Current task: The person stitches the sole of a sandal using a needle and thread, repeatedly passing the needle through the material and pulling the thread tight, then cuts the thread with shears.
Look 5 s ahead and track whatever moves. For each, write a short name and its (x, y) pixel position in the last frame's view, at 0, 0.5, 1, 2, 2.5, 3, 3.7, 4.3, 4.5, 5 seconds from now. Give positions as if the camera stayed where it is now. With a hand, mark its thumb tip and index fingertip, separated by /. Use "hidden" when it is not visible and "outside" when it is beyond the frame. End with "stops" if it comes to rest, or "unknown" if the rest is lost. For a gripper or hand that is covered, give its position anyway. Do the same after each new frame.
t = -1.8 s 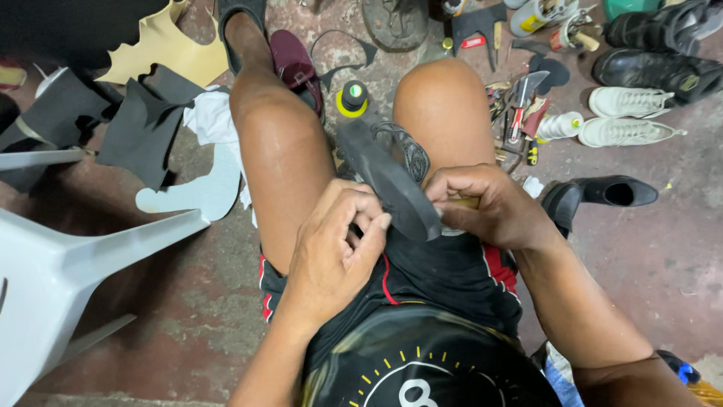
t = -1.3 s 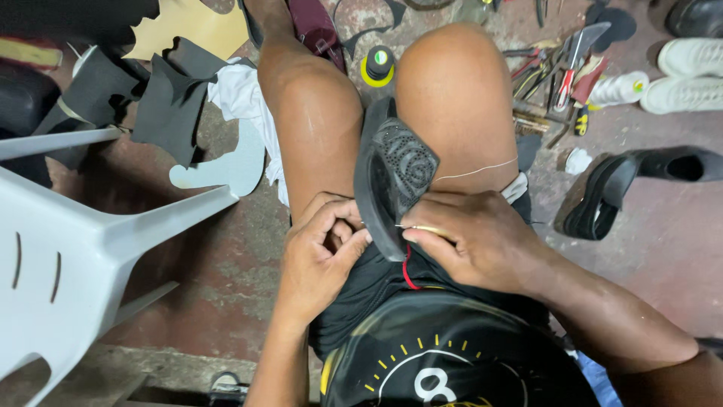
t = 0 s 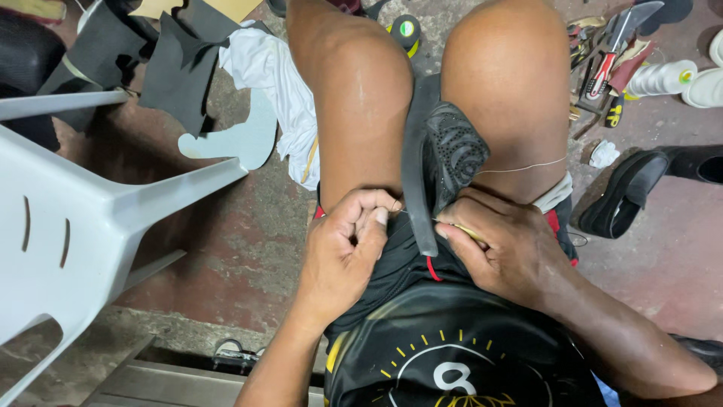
black sandal: (438, 164) (435, 161) (434, 166) (426, 160) (405, 162) (419, 159) (418, 166) (434, 166) stops
wooden-handled stitching awl: (461, 230) (455, 228) (484, 224) (484, 249) (440, 230) (501, 257) (671, 209) (477, 257) (466, 251) (494, 253)
black thread: (401, 211) (404, 213) (472, 201) (490, 201) (401, 223) (456, 260) (428, 267) (430, 277) (425, 283) (487, 194)
left hand: (383, 213)/(392, 208) (394, 214)/(391, 197) (401, 217)/(397, 195) (442, 239)/(442, 231) (341, 212)/(335, 177) (414, 256)/(421, 188) (435, 259)/(396, 183) (454, 274)/(448, 197) (456, 281)/(438, 199) (469, 283)/(428, 183)
right hand: (442, 228)/(445, 220) (447, 231)/(453, 223) (455, 234)/(499, 223) (455, 275)/(500, 247) (419, 231)/(421, 208) (468, 271)/(466, 265) (616, 237)/(621, 237) (431, 274)/(429, 243) (432, 251)/(434, 240) (611, 192)/(600, 161)

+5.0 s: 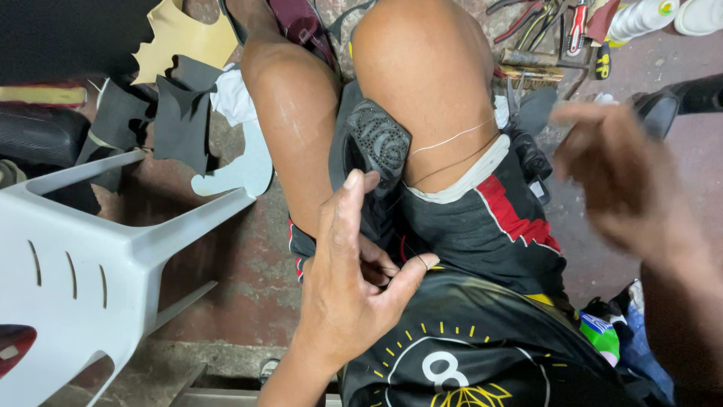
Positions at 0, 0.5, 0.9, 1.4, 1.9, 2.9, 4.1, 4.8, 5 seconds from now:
black sandal: (368, 156) (370, 167) (398, 155) (394, 150) (387, 149) (381, 164) (390, 181) (393, 175) (393, 165)
wooden-handled stitching awl: (450, 228) (477, 224) (456, 198) (459, 188) (429, 201) (419, 224) (462, 205) (469, 194) (467, 177)
black thread: (435, 172) (427, 183) (450, 170) (420, 186) (337, 208) (314, 191) (463, 166) (445, 164) (435, 119)
left hand: (429, 261)/(346, 173) (302, 240)/(290, 211) (388, 213)/(375, 203) (386, 204)/(372, 195) (280, 212)/(259, 252) (361, 219)/(342, 240) (383, 244)/(329, 243) (377, 227)/(337, 232) (393, 225)/(365, 189)
right hand: (576, 143)/(560, 113) (461, 249)/(444, 186) (412, 229)/(419, 164) (415, 228)/(422, 153) (379, 237)/(393, 161) (415, 231)/(419, 207) (444, 217)/(457, 233) (441, 207)/(459, 220) (441, 189)/(446, 204)

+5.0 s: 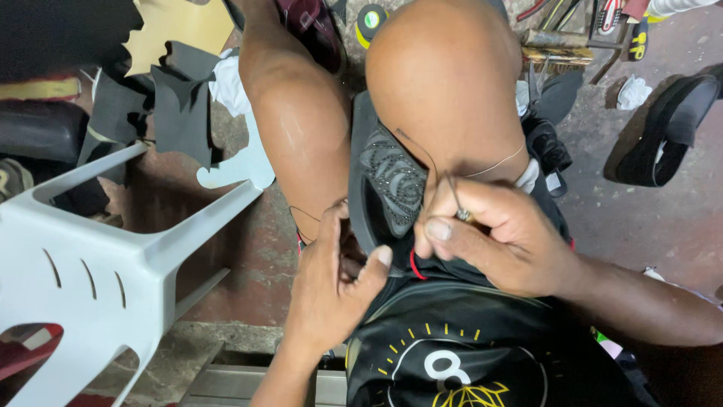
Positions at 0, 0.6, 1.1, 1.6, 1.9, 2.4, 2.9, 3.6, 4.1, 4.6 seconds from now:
black sandal: (385, 183) (352, 151) (349, 177) (342, 188) (342, 191) (340, 200) (335, 201) (388, 205) (402, 238) (411, 252)
wooden-handled stitching awl: (463, 214) (459, 217) (465, 194) (474, 181) (477, 177) (475, 174) (486, 161) (553, 199) (503, 169) (543, 157)
black thread: (425, 161) (291, 242) (401, 169) (416, 203) (416, 203) (416, 203) (404, 143) (522, 113) stops
left hand: (385, 252)/(356, 208) (357, 240)/(370, 193) (294, 223)/(265, 201) (358, 222)/(347, 209) (346, 216)/(343, 204) (364, 217)/(365, 227) (367, 211)/(367, 223) (408, 211)/(417, 213) (295, 233)/(293, 198) (402, 220)/(412, 195)
right hand: (433, 227)/(440, 242) (412, 227)/(444, 224) (431, 215)/(449, 193) (437, 197)/(453, 176) (435, 200)/(462, 183) (435, 197)/(467, 181) (442, 175)/(464, 170) (508, 199)/(524, 149) (455, 184)/(442, 154) (498, 168)/(511, 170)

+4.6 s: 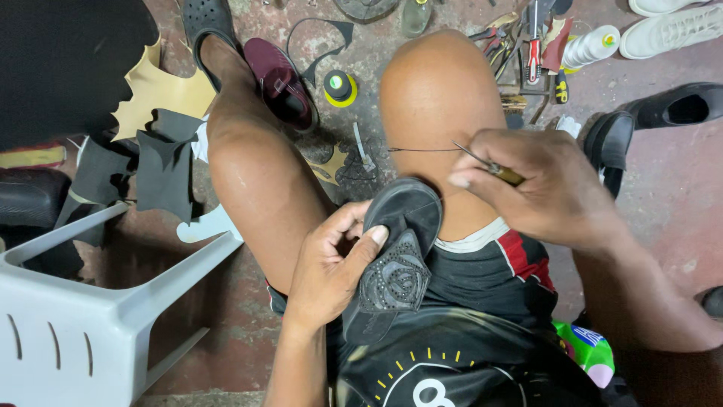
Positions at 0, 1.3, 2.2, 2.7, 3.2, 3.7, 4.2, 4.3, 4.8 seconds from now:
black sandal: (393, 262) (395, 261) (407, 249) (413, 268) (415, 275) (407, 295) (401, 290) (402, 288) (407, 274)
wooden-handled stitching awl: (497, 171) (436, 227) (439, 224) (436, 239) (443, 234) (440, 254) (447, 249) (457, 248) (485, 250)
left hand: (383, 233)/(391, 211) (390, 238)/(382, 202) (402, 234)/(392, 201) (412, 252)/(399, 217) (425, 266)/(404, 225) (410, 269)/(398, 226) (400, 279)/(407, 218) (405, 287)/(408, 218) (424, 300)/(418, 220)
right hand: (461, 182)/(473, 184) (454, 235)/(422, 216) (468, 253)/(451, 220) (479, 272)/(448, 227) (468, 282)/(447, 241) (474, 285)/(442, 245) (472, 269)/(446, 235) (479, 261)/(454, 235) (466, 249)/(455, 242)

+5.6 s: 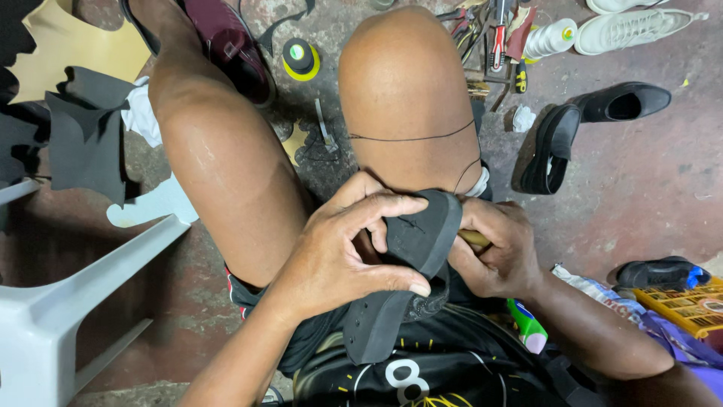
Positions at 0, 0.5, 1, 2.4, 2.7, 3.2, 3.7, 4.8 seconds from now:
black sandal: (404, 262) (403, 242) (393, 247) (389, 240) (393, 239) (374, 232) (370, 229) (374, 238)
wooden-handled stitching awl: (470, 237) (484, 221) (462, 220) (430, 216) (432, 209) (431, 196) (429, 197) (439, 199)
black thread: (452, 135) (452, 139) (443, 140) (424, 132) (428, 133) (424, 169) (417, 133) (397, 126)
left hand: (425, 294)/(421, 209) (369, 229)/(374, 196) (318, 213)/(325, 217) (358, 218)/(352, 191) (365, 217)/(362, 191) (375, 221)/(339, 173) (366, 218)/(360, 187) (338, 222)/(330, 169)
right hand: (444, 234)/(446, 231) (458, 225)/(455, 217) (439, 224)/(444, 218) (412, 223)/(417, 202) (412, 219)/(436, 203) (438, 202)/(463, 201) (424, 199)/(436, 191) (412, 220)/(412, 212)

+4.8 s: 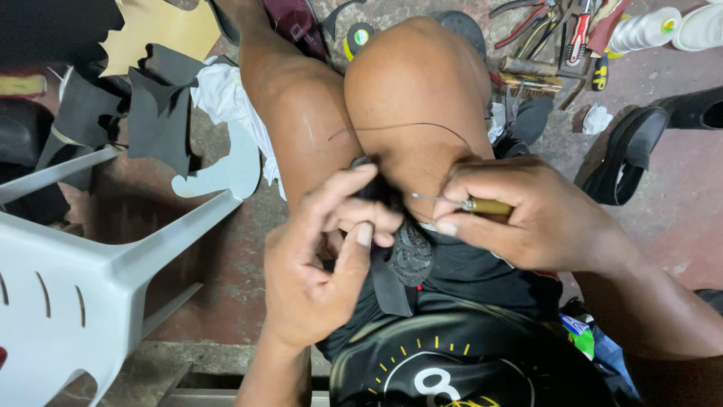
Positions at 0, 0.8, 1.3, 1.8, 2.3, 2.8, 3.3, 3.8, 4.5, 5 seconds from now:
black sandal: (398, 243) (388, 238) (409, 254) (398, 233) (392, 232) (394, 236) (383, 229) (377, 235) (385, 243) (385, 243)
wooden-handled stitching awl: (472, 206) (517, 244) (421, 201) (568, 74) (414, 226) (452, 202) (430, 189) (400, 199) (444, 219) (400, 196)
black thread: (435, 125) (411, 188) (396, 227) (442, 137) (440, 132) (437, 126) (432, 120) (334, 202) (429, 127) (437, 126)
left hand: (364, 223)/(360, 170) (354, 197)/(333, 141) (414, 240)/(373, 133) (419, 243)/(347, 126) (367, 227)/(334, 161) (379, 209)/(364, 181) (346, 193)/(338, 188) (263, 198)/(253, 229) (370, 220)/(333, 228) (361, 223)/(324, 232)
right hand: (441, 226)/(442, 217) (489, 256)/(496, 254) (389, 211)/(406, 197) (567, 63)/(558, 57) (419, 228)/(401, 185) (399, 236)/(425, 161) (380, 227)/(396, 153) (354, 241)/(371, 159) (435, 242)/(433, 146) (389, 207)/(392, 194)

